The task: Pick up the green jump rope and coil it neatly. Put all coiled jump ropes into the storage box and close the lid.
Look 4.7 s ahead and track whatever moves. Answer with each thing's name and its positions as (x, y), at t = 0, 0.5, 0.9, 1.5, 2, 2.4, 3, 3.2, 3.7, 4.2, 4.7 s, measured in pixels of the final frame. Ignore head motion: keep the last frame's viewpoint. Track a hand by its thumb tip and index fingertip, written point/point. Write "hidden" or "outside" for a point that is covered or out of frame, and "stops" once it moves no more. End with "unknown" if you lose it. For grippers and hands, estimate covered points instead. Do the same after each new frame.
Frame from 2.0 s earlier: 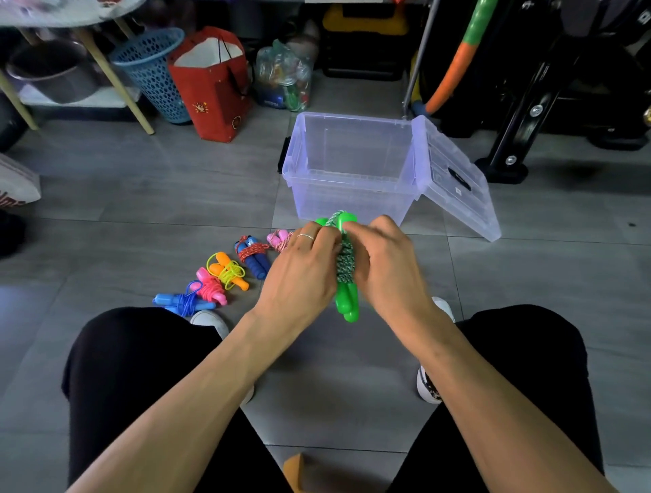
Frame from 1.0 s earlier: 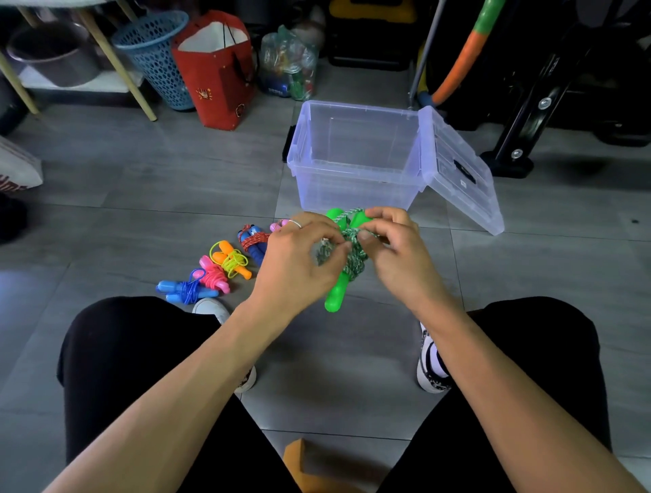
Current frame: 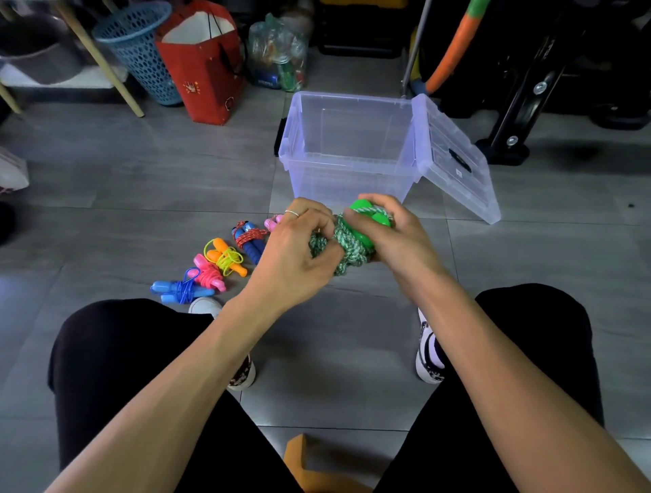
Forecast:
green jump rope: (344, 242) (344, 252) (353, 258) (363, 241) (350, 225) (347, 229) (318, 234) (320, 234) (328, 230) (297, 243) (302, 236)
left hand: (330, 244)/(330, 242) (322, 243)/(323, 246) (332, 255)/(337, 257) (341, 238)/(345, 237) (322, 220)/(327, 220) (336, 226)/(329, 216) (296, 233)/(286, 248) (300, 231)/(289, 246) (309, 244)/(307, 232) (298, 257)/(288, 256) (308, 245)/(305, 246)
right hand: (341, 210)/(354, 197) (332, 239)/(347, 219) (352, 257)/(336, 234) (353, 227)/(377, 238) (358, 229)/(371, 224) (355, 221)/(371, 191) (326, 235)/(340, 185) (328, 233)/(346, 185) (335, 217)/(350, 190) (316, 227)/(323, 212) (333, 218)/(334, 216)

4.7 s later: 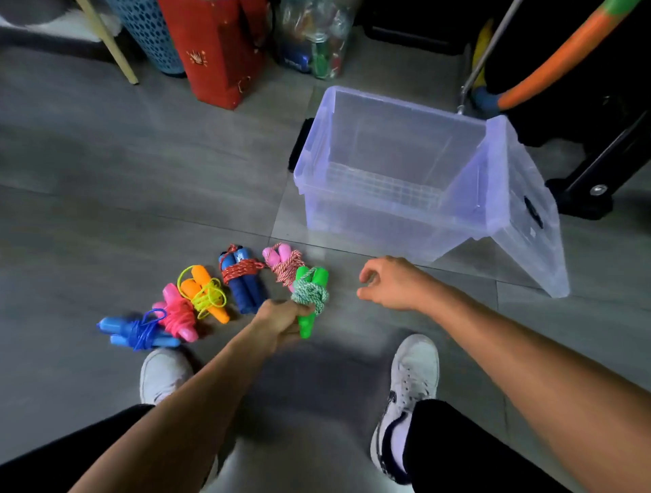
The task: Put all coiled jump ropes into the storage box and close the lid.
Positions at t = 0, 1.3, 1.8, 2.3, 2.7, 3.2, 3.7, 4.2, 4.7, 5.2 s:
green jump rope: (309, 296) (387, 216) (399, 164) (368, 188) (372, 184) stops
pink jump rope with red-white striped cord: (288, 268) (311, 206) (358, 155) (343, 178) (338, 184) stops
dark blue jump rope with red cord: (242, 276) (242, 276) (242, 276) (242, 276) (242, 276) (242, 276) (242, 276) (252, 265) (279, 173) (419, 170)
orange jump rope with yellow cord: (204, 295) (204, 295) (204, 295) (204, 295) (204, 295) (204, 295) (211, 289) (209, 290) (239, 185) (378, 171)
left hand: (315, 311)/(310, 312) (328, 222)/(308, 201) (369, 160)/(357, 165) (342, 185)/(332, 166) (347, 160)/(349, 156) (255, 246)/(262, 243) (214, 278)/(195, 267) (222, 281)/(200, 262) (244, 178)/(218, 143) (396, 160)/(385, 165)
right hand: (357, 290)/(358, 283) (394, 202)/(401, 194) (404, 136)/(407, 149) (376, 179)/(375, 181) (370, 165)/(372, 167) (294, 197)/(293, 195) (240, 273)/(254, 253) (247, 269)/(254, 251) (275, 174)/(288, 149) (416, 163)/(427, 164)

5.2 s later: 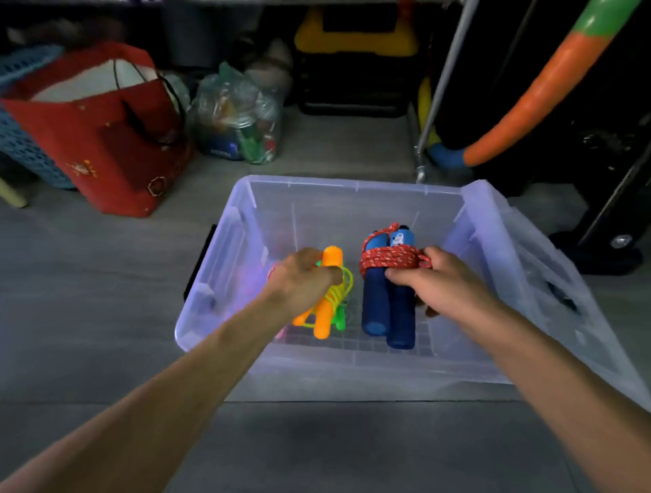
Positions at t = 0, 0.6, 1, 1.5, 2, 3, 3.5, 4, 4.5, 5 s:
dark blue jump rope with red cord: (390, 280) (416, 302) stops
orange jump rope with yellow cord: (328, 291) (383, 295) (381, 311) stops
pink jump rope with pink cord: outside outside outside outside outside (64, 368) (338, 293) (338, 315) outside outside
light blue jump rope with blue cord: outside outside outside outside outside (103, 368) (283, 286) (294, 310) (269, 382) (240, 465)
clear purple storage box: (351, 280) (351, 280) (351, 280) (351, 280) (351, 280) (351, 280) (351, 280) (351, 280) (351, 280) (345, 303)
left hand: (349, 276)/(337, 277) (391, 290)/(376, 277) (275, 291)/(289, 286) outside outside (43, 378)/(11, 304) (300, 278)/(286, 225) (318, 316)/(305, 287) (342, 313)/(355, 307) (422, 409)/(405, 374)
right hand: (383, 272)/(399, 267) (420, 272)/(426, 267) (314, 274)/(313, 267) outside outside (85, 369)/(99, 280) (314, 297)/(337, 278) (339, 315)/(346, 294) (404, 301)/(402, 288) (570, 434)/(573, 366)

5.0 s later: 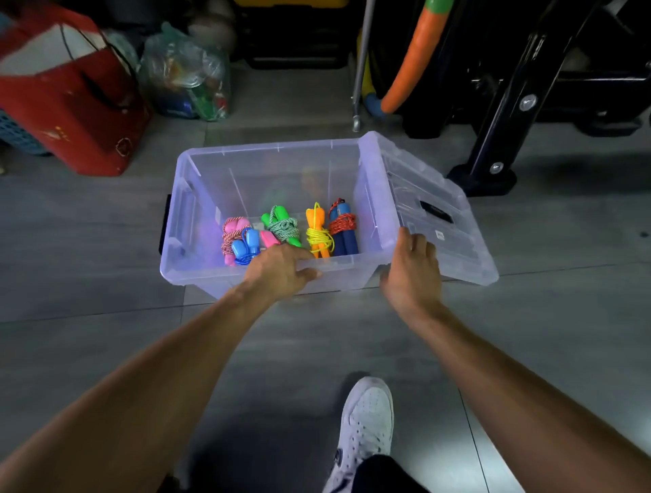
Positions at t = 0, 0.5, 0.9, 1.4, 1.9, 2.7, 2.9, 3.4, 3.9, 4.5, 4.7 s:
clear purple storage box: (277, 219) (245, 308) (239, 393) stops
clear box lid with black handle: (431, 209) (408, 294) (386, 408) outside (275, 456) (204, 407) (222, 400) (230, 391) (239, 376) stops
left hand: (319, 270)/(313, 256) (301, 390)/(292, 364) (260, 468)/(267, 477) outside outside outside/(144, 491) outside/(148, 484) (278, 468)/(271, 389) (273, 450)/(282, 367) (275, 451)/(281, 374) (232, 429)/(236, 404)
right hand: (399, 273)/(404, 237) (365, 361)/(386, 330) outside/(399, 482) outside outside outside outside/(277, 465) (385, 449)/(374, 447) (370, 377)/(394, 376) (376, 408)/(388, 380) (332, 435)/(331, 394)

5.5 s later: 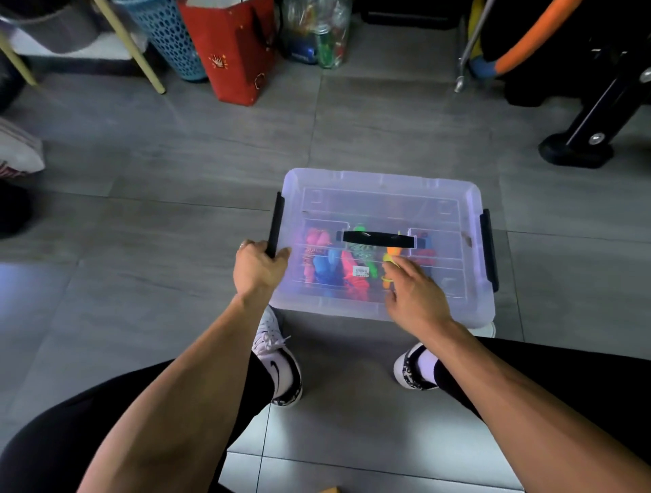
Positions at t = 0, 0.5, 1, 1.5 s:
clear purple storage box: (378, 256) (384, 261) (430, 205) (458, 146)
clear box lid with black handle: (378, 242) (383, 246) (434, 186) (464, 118)
left hand: (287, 248)/(273, 259) (317, 323)/(315, 277) (361, 237)/(366, 214) (395, 165)/(402, 141)
right hand: (393, 290)/(385, 261) (416, 327)/(423, 300) (492, 254)/(488, 251) (494, 190)/(504, 182)

